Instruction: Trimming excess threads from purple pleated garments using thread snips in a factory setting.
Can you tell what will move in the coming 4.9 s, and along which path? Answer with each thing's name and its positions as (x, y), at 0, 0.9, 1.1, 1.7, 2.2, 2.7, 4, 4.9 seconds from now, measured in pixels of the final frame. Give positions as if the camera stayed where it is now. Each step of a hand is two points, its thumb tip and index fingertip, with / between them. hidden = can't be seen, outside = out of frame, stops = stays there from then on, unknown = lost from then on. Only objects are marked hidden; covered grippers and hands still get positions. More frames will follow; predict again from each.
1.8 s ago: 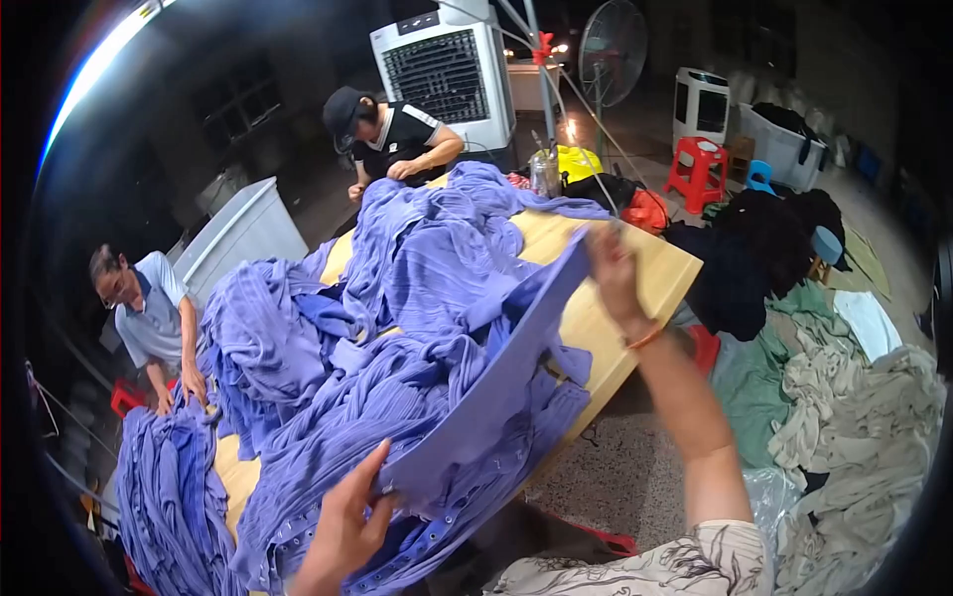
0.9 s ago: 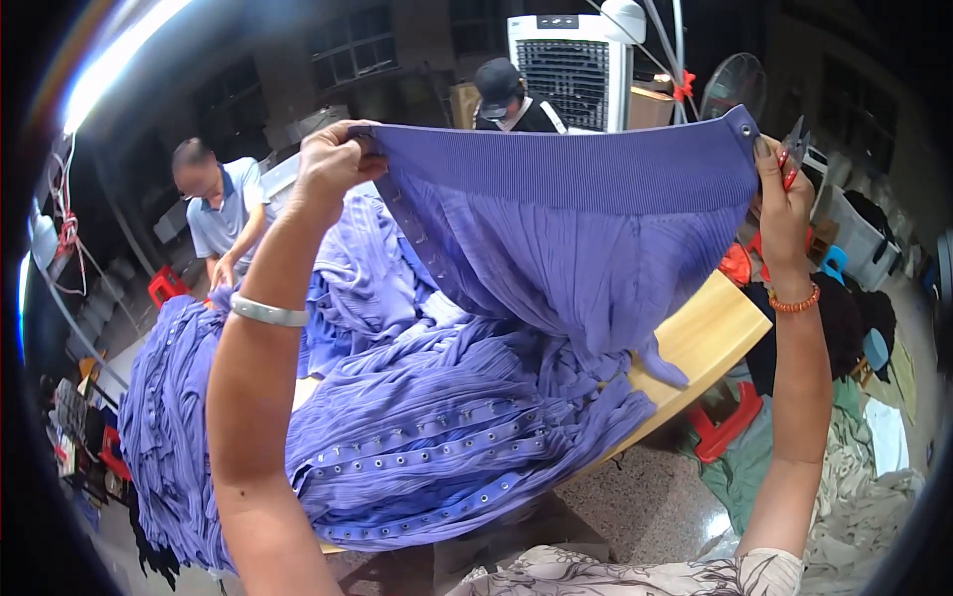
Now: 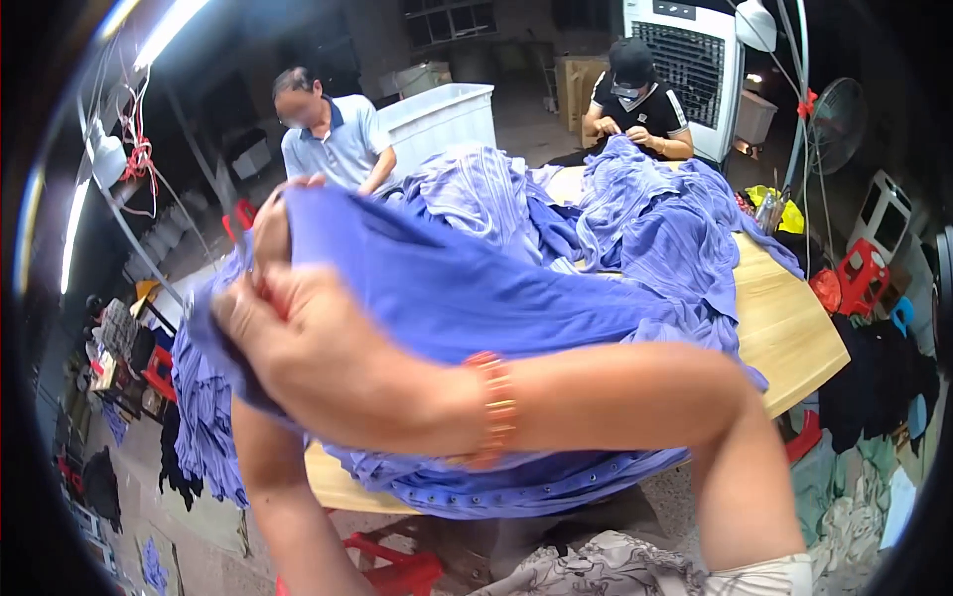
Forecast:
purple pleated cardigan: (476, 298) (468, 389) (470, 416) (459, 410) (458, 383) (503, 378) (519, 386) (488, 398)
red-handled thread snips: (250, 265) (439, 267) (419, 296) (414, 319) (526, 242) (676, 337) (738, 347) (694, 371)
left hand: (259, 233)/(300, 186) (387, 338)/(388, 312) (384, 356)/(372, 306) (352, 356)/(341, 302) (300, 376)/(293, 341) (349, 481)/(355, 457) (386, 504)/(388, 495) (407, 501)/(400, 489)
right hand: (216, 290)/(231, 348) (413, 293)/(402, 292) (397, 317)/(388, 329) (406, 353)/(411, 350) (525, 260)/(522, 248) (678, 327)/(669, 318) (736, 342)/(727, 332) (693, 359)/(685, 355)

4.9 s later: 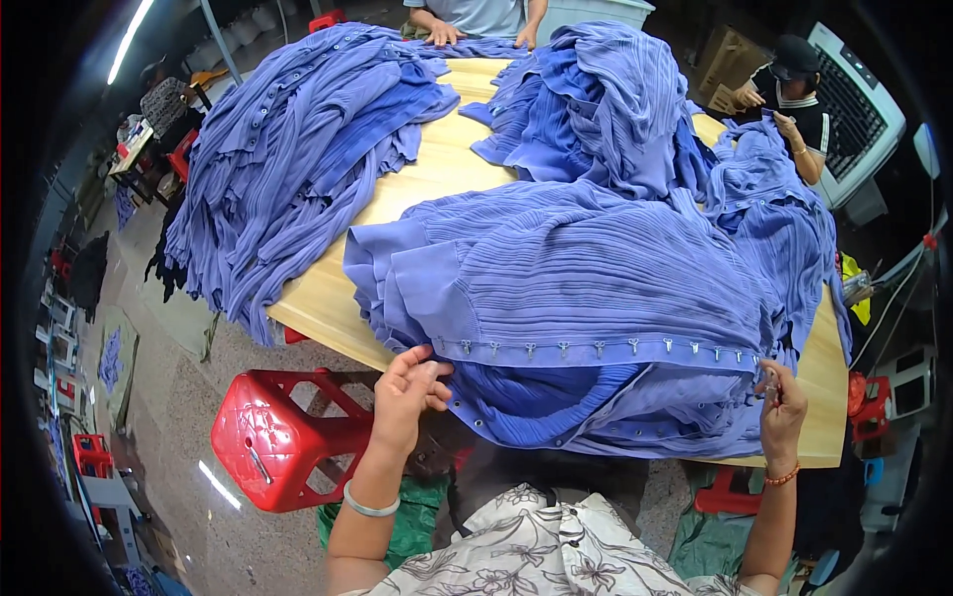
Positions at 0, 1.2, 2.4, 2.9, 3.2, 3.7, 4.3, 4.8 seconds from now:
purple pleated cardigan: (581, 291) (575, 299) (567, 297) (566, 292) (567, 288) (570, 288) (560, 293) (562, 295)
red-handled thread snips: (765, 384) (678, 440) (477, 399) (496, 373) (487, 383) (483, 396) (504, 377) (491, 367)
left hand: (428, 365)/(425, 347) (438, 361)/(436, 344) (453, 372)/(423, 332) (467, 379)/(434, 336) (482, 372)/(466, 349) (483, 375)/(465, 359) (458, 371)/(452, 371) (457, 369)/(450, 370)
right hand: (771, 372)/(765, 364) (667, 415)/(658, 401) (492, 373)/(474, 353) (493, 365)/(482, 355) (486, 365)/(477, 351) (484, 367)/(473, 357) (518, 397)/(507, 346) (509, 384)/(499, 350)

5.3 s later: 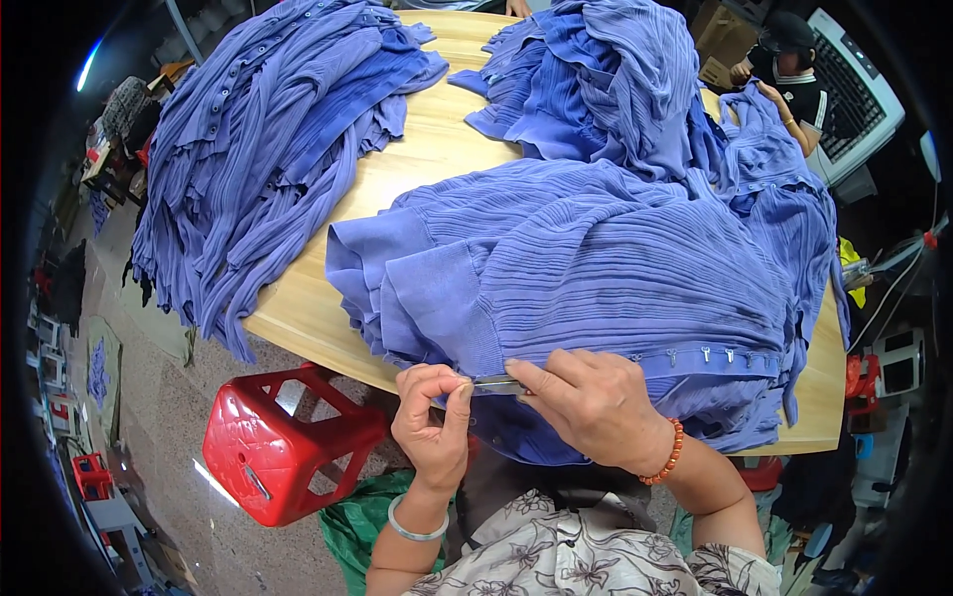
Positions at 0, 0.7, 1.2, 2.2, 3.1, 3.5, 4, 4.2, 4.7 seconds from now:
red-handled thread snips: (503, 384) (496, 382) (603, 335) (595, 340) (532, 389) (590, 360) (609, 345) stops
left hand: (469, 385)/(460, 386) (468, 390)/(459, 394) (414, 414)/(401, 417) (480, 381)/(483, 375) (495, 414)/(496, 409) (500, 455)/(483, 453) (433, 382)/(448, 352) (433, 375)/(443, 357) (431, 382)/(437, 370)
right hand: (529, 396)/(514, 366) (527, 392)/(510, 365) (598, 355)/(607, 309) (599, 357)/(605, 313) (549, 409)/(542, 370) (587, 375)/(594, 333) (601, 360)/(613, 321) stops

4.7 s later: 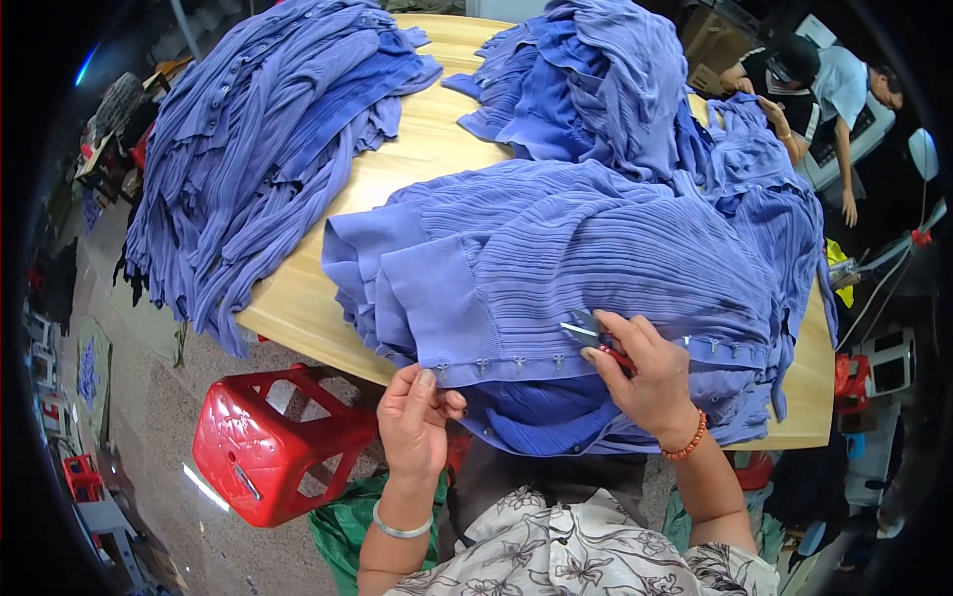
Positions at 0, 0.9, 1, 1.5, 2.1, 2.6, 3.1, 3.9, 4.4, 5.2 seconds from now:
purple pleated cardigan: (578, 289) (589, 291) (588, 292) (587, 295) (591, 291) (595, 292) (604, 296) (612, 291) (616, 290) (621, 288)
red-handled thread snips: (596, 337) (583, 342) (581, 347) (549, 375) (648, 354) (637, 356) (635, 362) (644, 365) (613, 380) (678, 372)
left hand: (422, 376)/(428, 364) (501, 375)/(508, 368) (498, 380)/(505, 373) (508, 392)/(515, 384) (413, 407)/(400, 414) (545, 361)/(553, 343) (518, 376)/(527, 371) (564, 366)/(573, 358) (572, 387)/(578, 382) (563, 418)/(557, 410)
right hand: (587, 354)/(599, 314) (578, 357)/(592, 314) (578, 363)/(591, 320) (564, 394)/(561, 357) (640, 365)/(658, 324) (629, 371)/(648, 332) (629, 377)/(646, 337) (635, 381)/(656, 340) (617, 401)/(630, 361) (666, 385)/(689, 347)

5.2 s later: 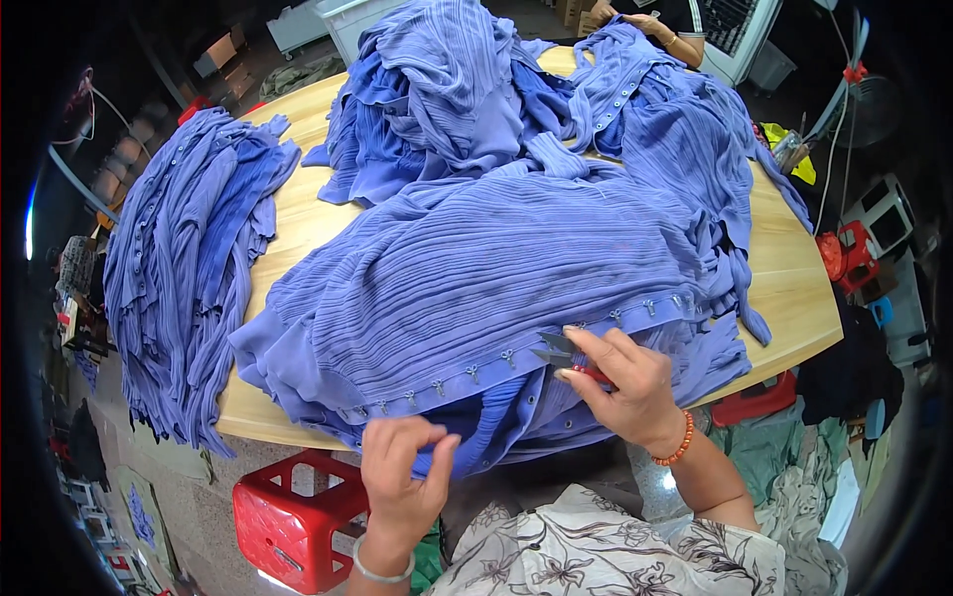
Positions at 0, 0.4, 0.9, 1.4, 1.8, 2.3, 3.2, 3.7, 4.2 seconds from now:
purple pleated cardigan: (469, 298) (477, 297) (481, 293) (485, 292) (501, 291) (499, 286) (519, 260) (492, 278) (499, 289)
red-handled thread snips: (572, 358) (565, 364) (557, 374) (589, 359) (604, 361) (570, 367) (583, 350) (580, 356) (598, 359)
left hand: (459, 440)/(442, 436) (490, 367)/(487, 350) (472, 393)/(469, 390) (502, 377)/(499, 361) (529, 365)/(535, 346) (504, 372)/(501, 366) (513, 350)/(517, 344) (484, 370)/(486, 368) (515, 390)/(507, 381)
right hand: (565, 375)/(572, 328) (565, 382)/(571, 335) (560, 393)/(563, 347) (585, 378)/(593, 333) (603, 379)/(612, 334) (576, 383)/(582, 338) (587, 370)/(600, 331) (585, 376)/(592, 337) (599, 377)/(610, 334)

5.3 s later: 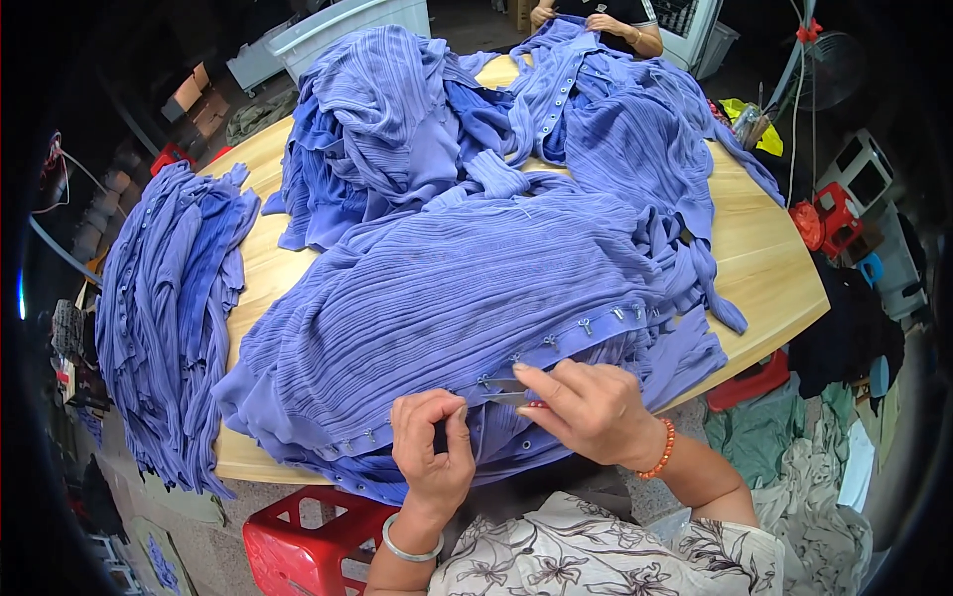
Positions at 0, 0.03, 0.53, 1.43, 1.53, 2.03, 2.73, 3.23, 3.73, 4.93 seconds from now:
purple pleated cardigan: (444, 319) (445, 319) (447, 316) (515, 269) (520, 271) (466, 307) (461, 314) (458, 318) (467, 304) (482, 311)
red-handled thread snips: (515, 395) (512, 397) (523, 375) (545, 368) (544, 370) (560, 378) (557, 387) (523, 388) (607, 348) (559, 381)
left hand: (459, 408)/(457, 404) (461, 410)/(458, 405) (536, 473)/(530, 471) (475, 358)/(475, 348) (474, 360)/(471, 353) (476, 390)/(477, 389) (489, 402)/(486, 399) (508, 414)/(508, 409) (580, 472)/(563, 464) (514, 385)/(515, 383)
right hand: (530, 410)/(523, 367) (527, 411)/(519, 368) (532, 393)/(530, 351) (545, 384)/(552, 340) (544, 387)/(551, 344) (560, 396)/(564, 352) (565, 405)/(568, 362) (540, 403)/(537, 363) (603, 368)/(617, 325) (571, 399)/(575, 354)

